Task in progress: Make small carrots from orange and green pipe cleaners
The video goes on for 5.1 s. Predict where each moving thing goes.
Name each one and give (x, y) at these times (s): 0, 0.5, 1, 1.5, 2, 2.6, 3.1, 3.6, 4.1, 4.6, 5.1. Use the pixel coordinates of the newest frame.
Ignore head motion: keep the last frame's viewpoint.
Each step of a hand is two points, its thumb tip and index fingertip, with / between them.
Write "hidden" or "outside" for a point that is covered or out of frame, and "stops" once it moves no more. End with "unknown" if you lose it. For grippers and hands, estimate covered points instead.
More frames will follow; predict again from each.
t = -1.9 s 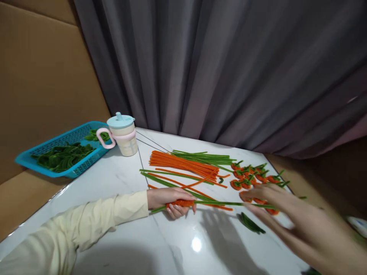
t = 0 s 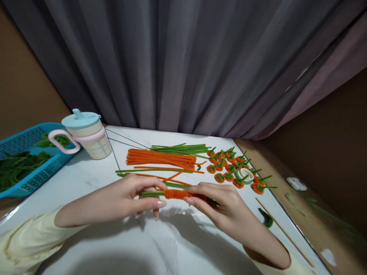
orange pipe cleaner coil on a green stem: (178, 195) (179, 195) (175, 195) (173, 199) (174, 204) (177, 196) (169, 181) (168, 174) (168, 162) (173, 164) (187, 162)
left hand: (167, 201)/(169, 197) (163, 200)/(169, 194) (165, 204)/(173, 188) (171, 209)/(181, 199) (188, 190)/(188, 213) (196, 186)/(190, 203) (182, 175)/(169, 183) (179, 169)/(166, 175) (175, 153)/(161, 161) (179, 153)/(165, 164) (182, 149)/(186, 158)
right hand: (187, 199)/(181, 197) (191, 202)/(186, 193) (196, 199)/(193, 198) (192, 204)/(187, 203) (194, 200)/(191, 201) (209, 184)/(200, 193) (212, 217)/(187, 216) (176, 222)/(183, 230) (184, 197)/(184, 211) (181, 205)/(175, 204) (200, 191)/(191, 190)

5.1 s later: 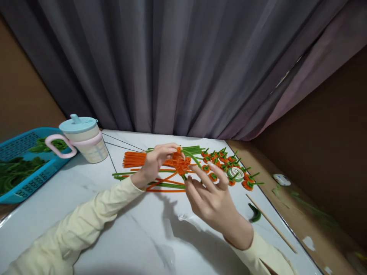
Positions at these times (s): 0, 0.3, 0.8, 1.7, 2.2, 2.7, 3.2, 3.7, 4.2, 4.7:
left hand: (176, 149)/(179, 157) (189, 160)/(185, 166) (193, 158)/(190, 166) (191, 153)/(191, 163) (191, 152)/(189, 161) (190, 152)/(188, 163) (191, 151)/(189, 161) (193, 153)/(187, 164) (194, 154)/(185, 166) (191, 158)/(184, 167)
right hand: (192, 186)/(185, 186) (205, 182)/(194, 184) (199, 186)/(195, 193) (200, 184)/(194, 185) (201, 182)/(194, 183) (196, 179)/(193, 179) (199, 176)/(193, 177) (204, 178)/(192, 176) (209, 177)/(196, 180) (200, 174)/(190, 170)

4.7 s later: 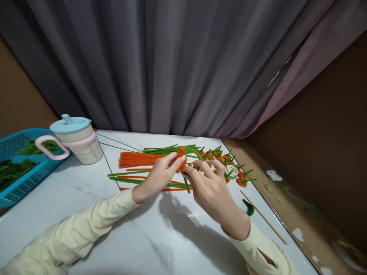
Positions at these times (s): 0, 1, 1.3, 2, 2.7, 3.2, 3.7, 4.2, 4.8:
orange pipe cleaner coil on a green stem: (182, 161) (190, 169) (186, 166) (179, 174) (185, 179) (179, 181) (177, 182) (178, 183) (172, 211)
left hand: (187, 157)/(179, 166) (182, 167)/(177, 176) (171, 156)/(176, 160) (187, 171)/(192, 172) (187, 177)/(191, 173) (176, 178)/(181, 187) (174, 180)/(175, 190) (179, 183)/(180, 190) (176, 212)/(182, 208)
right hand: (195, 172)/(185, 169) (197, 165)/(200, 170) (208, 161)/(213, 167) (206, 163)/(214, 170) (191, 177)/(190, 181) (191, 178)/(192, 182) (200, 179)/(197, 179) (187, 182)/(186, 184) (178, 208)/(181, 212)

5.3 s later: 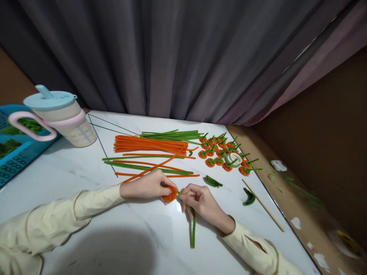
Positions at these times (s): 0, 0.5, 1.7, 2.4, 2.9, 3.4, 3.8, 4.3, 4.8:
orange pipe cleaner coil on a green stem: (170, 193) (168, 190) (177, 190) (177, 180) (177, 177) (180, 180) (179, 182) (179, 183) (174, 175)
left hand: (170, 192)/(175, 199) (167, 190)/(169, 200) (180, 188)/(180, 186) (176, 173)/(179, 170) (177, 171)/(172, 178) (179, 179)/(172, 185) (179, 183)/(172, 176) (179, 186)/(183, 189) (175, 177)/(175, 173)
right hand: (179, 195)/(182, 201) (181, 194)/(184, 201) (181, 194)/(178, 196) (175, 186)/(171, 178) (176, 181)/(174, 176) (181, 183)/(182, 175) (181, 185)/(180, 180) (181, 192)/(183, 188) (177, 182)/(181, 184)

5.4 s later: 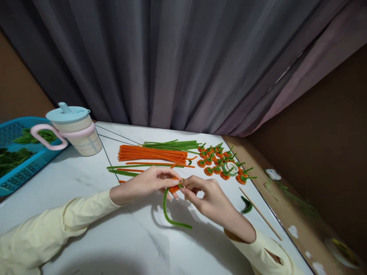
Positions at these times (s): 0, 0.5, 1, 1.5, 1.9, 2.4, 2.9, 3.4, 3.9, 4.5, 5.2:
orange pipe cleaner coil on a green stem: (174, 187) (177, 199) (177, 203) (176, 209) (173, 199) (174, 195) (177, 184) (176, 190) (175, 193) (182, 183) (183, 184)
left hand: (182, 181)/(184, 184) (180, 197)/(182, 193) (185, 198)/(178, 206) (183, 209)/(179, 214) (171, 197)/(173, 206) (170, 191)/(175, 200) (171, 187)/(180, 185) (178, 199)/(187, 187) (178, 198)/(188, 194) (174, 192)/(187, 188) (174, 191)/(183, 183)
right hand: (184, 189)/(182, 193) (190, 188)/(182, 193) (196, 190)/(184, 198) (193, 191)/(188, 202) (198, 193)/(185, 199) (197, 189)/(188, 196) (180, 193)/(183, 202) (193, 194)/(183, 201) (193, 201)/(184, 205) (182, 190)/(178, 205) (181, 188)/(175, 204)

